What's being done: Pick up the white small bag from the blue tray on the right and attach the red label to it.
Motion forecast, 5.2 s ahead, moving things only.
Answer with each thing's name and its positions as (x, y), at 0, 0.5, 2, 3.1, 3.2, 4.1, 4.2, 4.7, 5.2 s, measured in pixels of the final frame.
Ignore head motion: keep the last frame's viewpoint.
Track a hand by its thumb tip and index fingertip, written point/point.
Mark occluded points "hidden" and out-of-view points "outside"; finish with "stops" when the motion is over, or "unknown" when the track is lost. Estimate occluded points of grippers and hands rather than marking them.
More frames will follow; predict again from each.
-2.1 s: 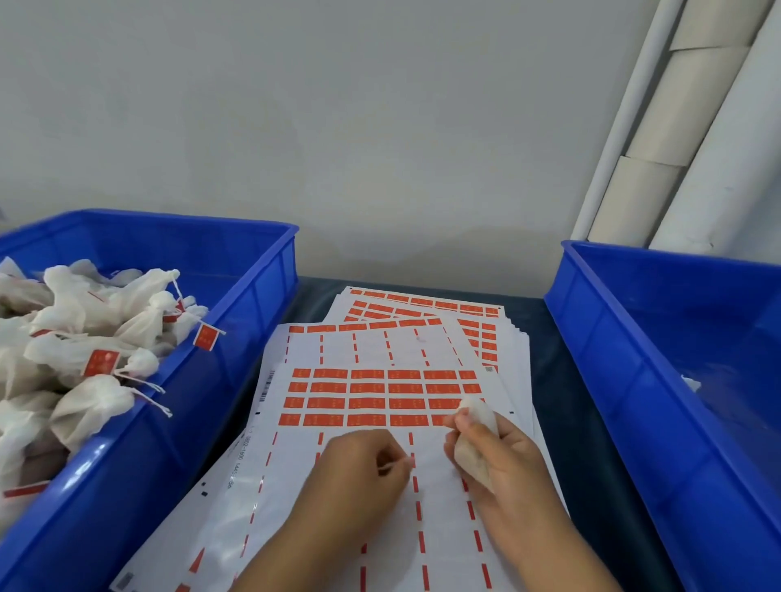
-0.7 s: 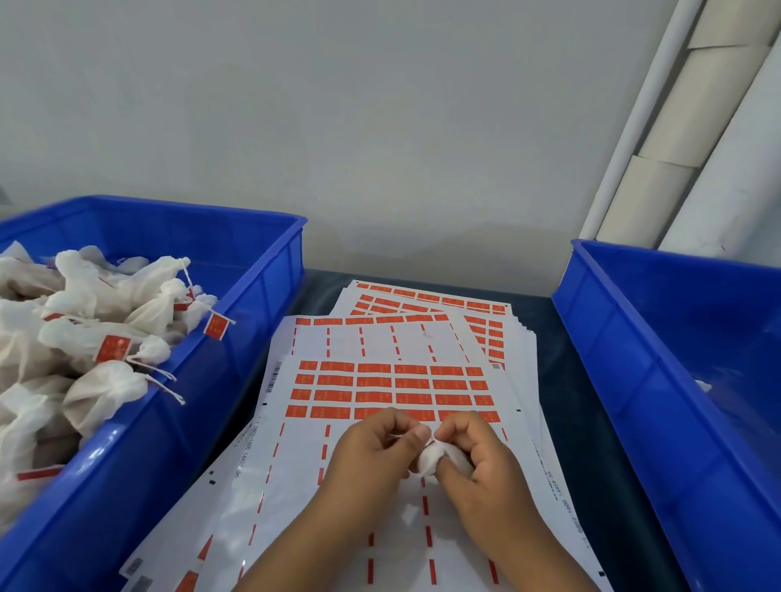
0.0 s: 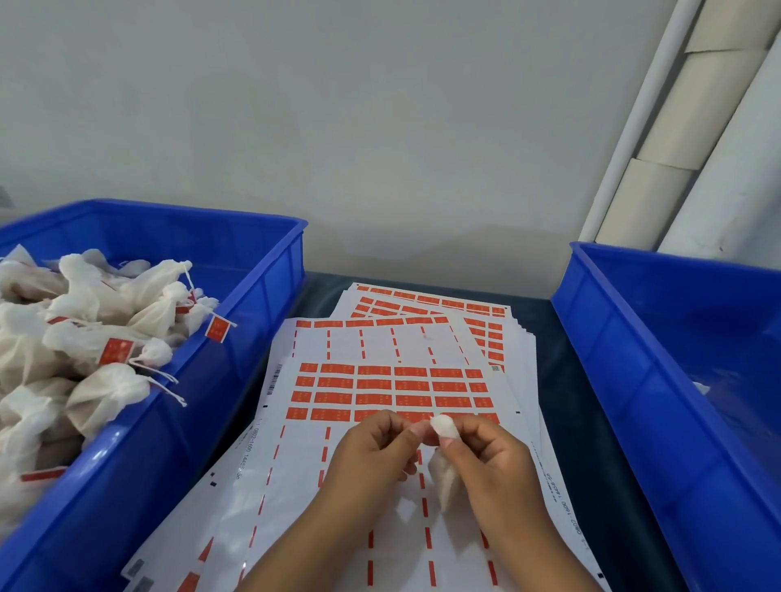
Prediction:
small white drawstring bag: (445, 464) (435, 465) (446, 491) (539, 524) (544, 507) (540, 488) (537, 491) (532, 490) (527, 502)
red label: (484, 417) (484, 417) (484, 417) (484, 417) (484, 417) (484, 417) (484, 417) (493, 443) (503, 438)
left hand: (421, 412)/(424, 435) (419, 426)/(433, 444) (366, 384)/(370, 390) (458, 380)/(456, 377) (483, 403)/(473, 385) (494, 446)/(480, 403) (496, 447)/(479, 403) (485, 440)/(482, 415) (496, 429)/(490, 417)
right hand: (434, 424)/(427, 432) (423, 444)/(417, 438) (419, 459)/(420, 431) (529, 427)/(519, 437) (552, 411)/(541, 423) (559, 405)/(535, 403) (557, 407)/(532, 404) (548, 407)/(520, 399) (510, 425)/(505, 431)

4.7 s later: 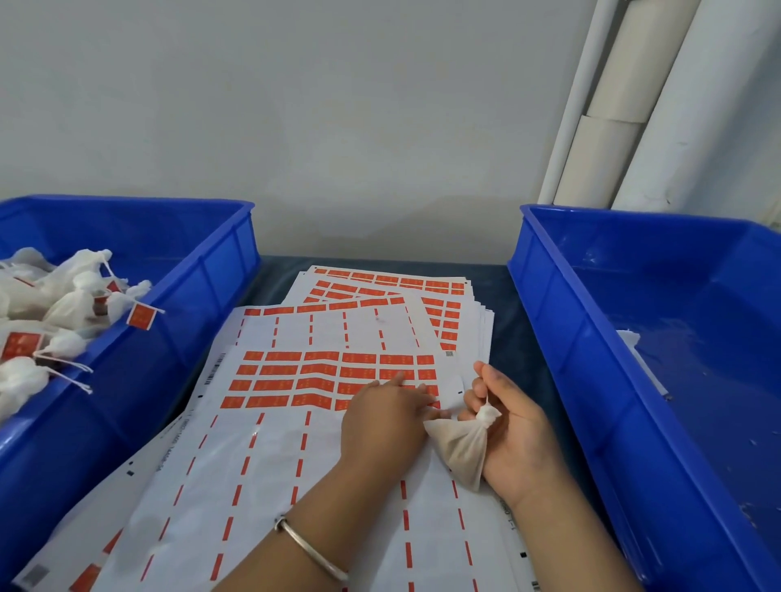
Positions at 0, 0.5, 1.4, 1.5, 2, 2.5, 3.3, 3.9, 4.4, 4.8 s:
small white drawstring bag: (464, 444) (464, 457) (470, 467) (473, 466) (414, 446) (404, 454) (409, 456) (410, 452) (417, 454) (417, 451)
red label: (434, 405) (437, 398) (410, 373) (407, 370) (390, 355) (429, 375) (437, 385) (445, 392) (458, 396) (462, 395)
left hand: (432, 404)/(432, 380) (437, 392)/(434, 382) (413, 366)/(413, 369) (399, 363)/(405, 368) (377, 344)/(392, 351) (410, 354)/(423, 362) (425, 367)/(434, 375) (428, 364)/(436, 372) (457, 377)/(466, 384) (466, 393)/(470, 394)
right hand: (477, 365)/(454, 360) (450, 386)/(442, 392) (447, 386)/(445, 386) (453, 378)/(452, 381) (437, 377)/(429, 376) (439, 375)/(442, 374) (456, 367)/(457, 364) (461, 367)/(461, 367) (468, 365)/(463, 362) (472, 364)/(465, 363)

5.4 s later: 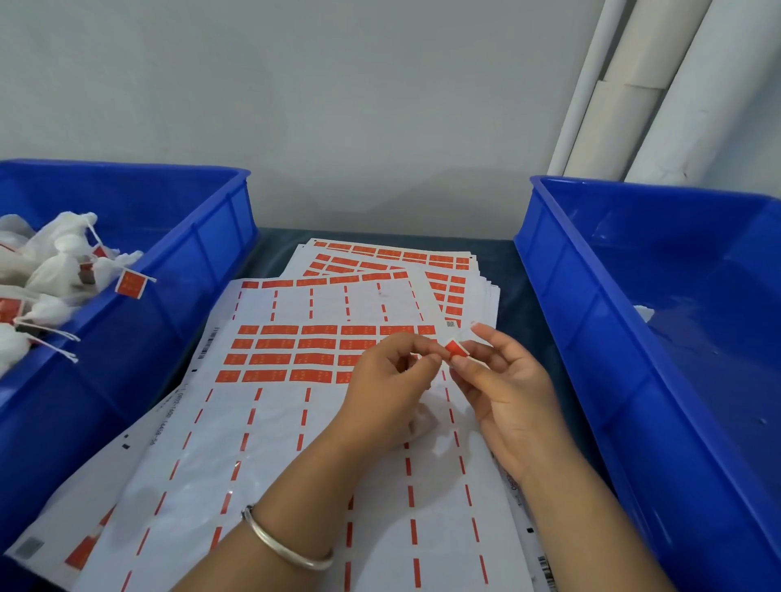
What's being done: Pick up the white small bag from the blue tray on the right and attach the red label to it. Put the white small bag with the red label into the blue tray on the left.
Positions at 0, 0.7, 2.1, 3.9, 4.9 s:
red label: (456, 350) (447, 355) outside hidden hidden
left hand: (439, 346)/(450, 350) (438, 338)/(440, 340) outside unknown
right hand: (450, 350)/(467, 322) (438, 355)/(463, 321) (451, 371)/(440, 366) unknown

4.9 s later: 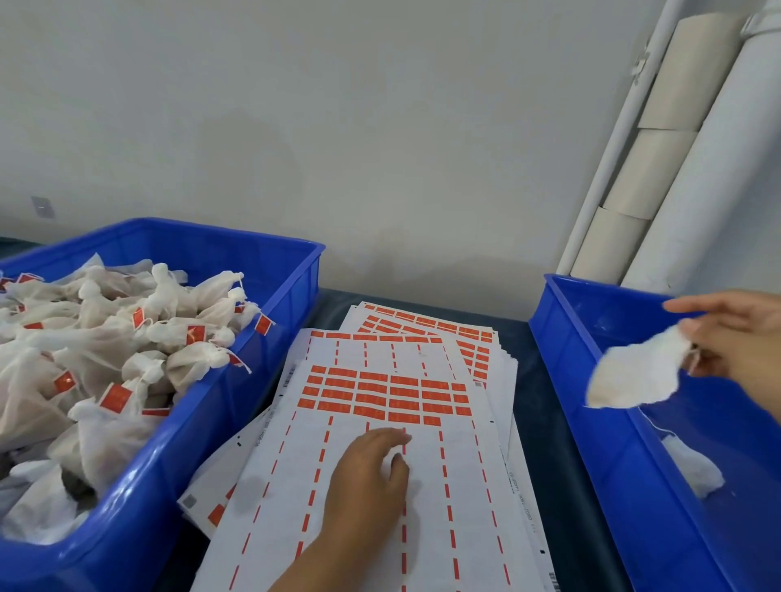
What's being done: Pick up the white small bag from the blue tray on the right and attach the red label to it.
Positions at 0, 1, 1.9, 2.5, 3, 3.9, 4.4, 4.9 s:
small white drawstring bag: hidden hidden (447, 466) (437, 451) (471, 452) (473, 435) (460, 467) (454, 443)

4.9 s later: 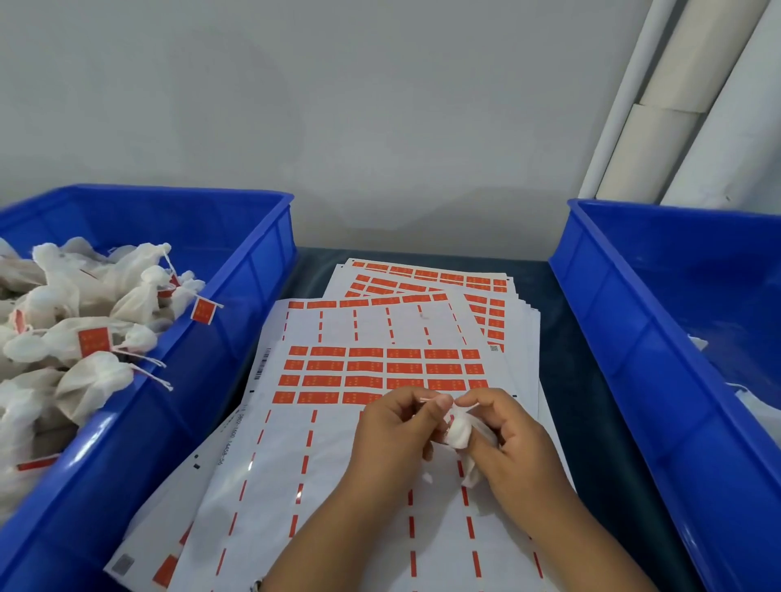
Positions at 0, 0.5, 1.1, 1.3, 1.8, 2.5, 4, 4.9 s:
small white drawstring bag: (470, 442) (475, 440) (482, 444) (481, 445) (467, 452) (477, 446) (451, 484) (503, 478)
left hand: (447, 390)/(455, 397) (451, 391)/(457, 405) (465, 403)/(479, 420) (468, 415)/(488, 429) (453, 423)/(466, 420) (465, 414)/(475, 420) (439, 394)/(442, 399) (463, 402)/(428, 355)
right hand: (444, 422)/(445, 400) (461, 413)/(453, 405) (455, 418)/(455, 400) (454, 425)/(453, 402) (439, 435)/(438, 407) (462, 424)/(455, 394) (464, 410)/(429, 417) (496, 400)/(470, 379)

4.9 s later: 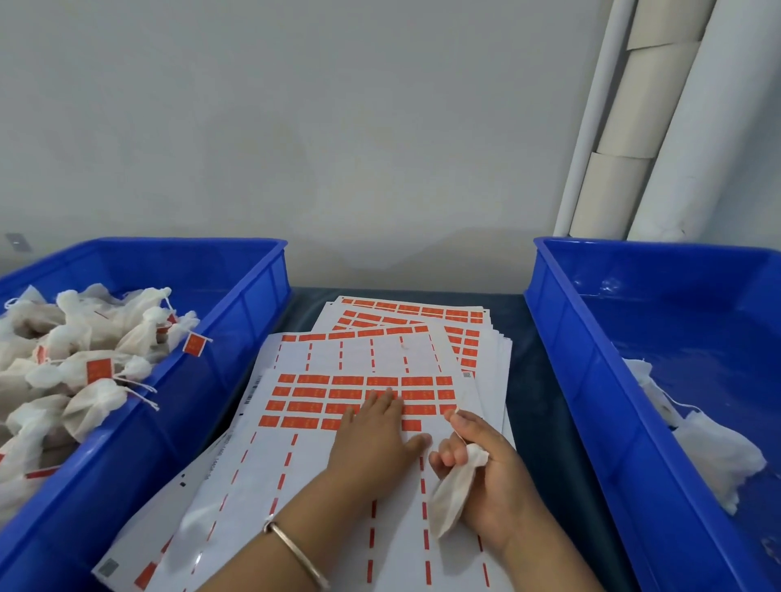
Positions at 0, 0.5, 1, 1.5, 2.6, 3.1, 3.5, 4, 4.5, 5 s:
small white drawstring bag: (454, 492) (452, 488) (448, 490) (446, 490) (445, 490) (438, 493) (440, 484) (387, 482) (397, 490) (398, 492)
red label: (411, 425) (411, 425) hidden hidden hidden hidden hidden (413, 389) (436, 417) (440, 419)
left hand: (432, 426)/(402, 383) (428, 430)/(417, 398) (423, 423)/(423, 407) (419, 417)/(420, 410) (426, 416)/(422, 425) (418, 410)/(417, 420) (394, 388)/(391, 389) (393, 374)/(410, 388) (417, 394)/(434, 415) (422, 399)/(433, 409)
right hand: (446, 418)/(430, 401) (448, 412)/(431, 398) (443, 412)/(428, 402) (440, 413)/(425, 396) (439, 414)/(423, 398) (434, 414)/(422, 403) (444, 407)/(436, 409) (409, 417)/(405, 423) (446, 406)/(441, 402) (454, 403)/(450, 401)

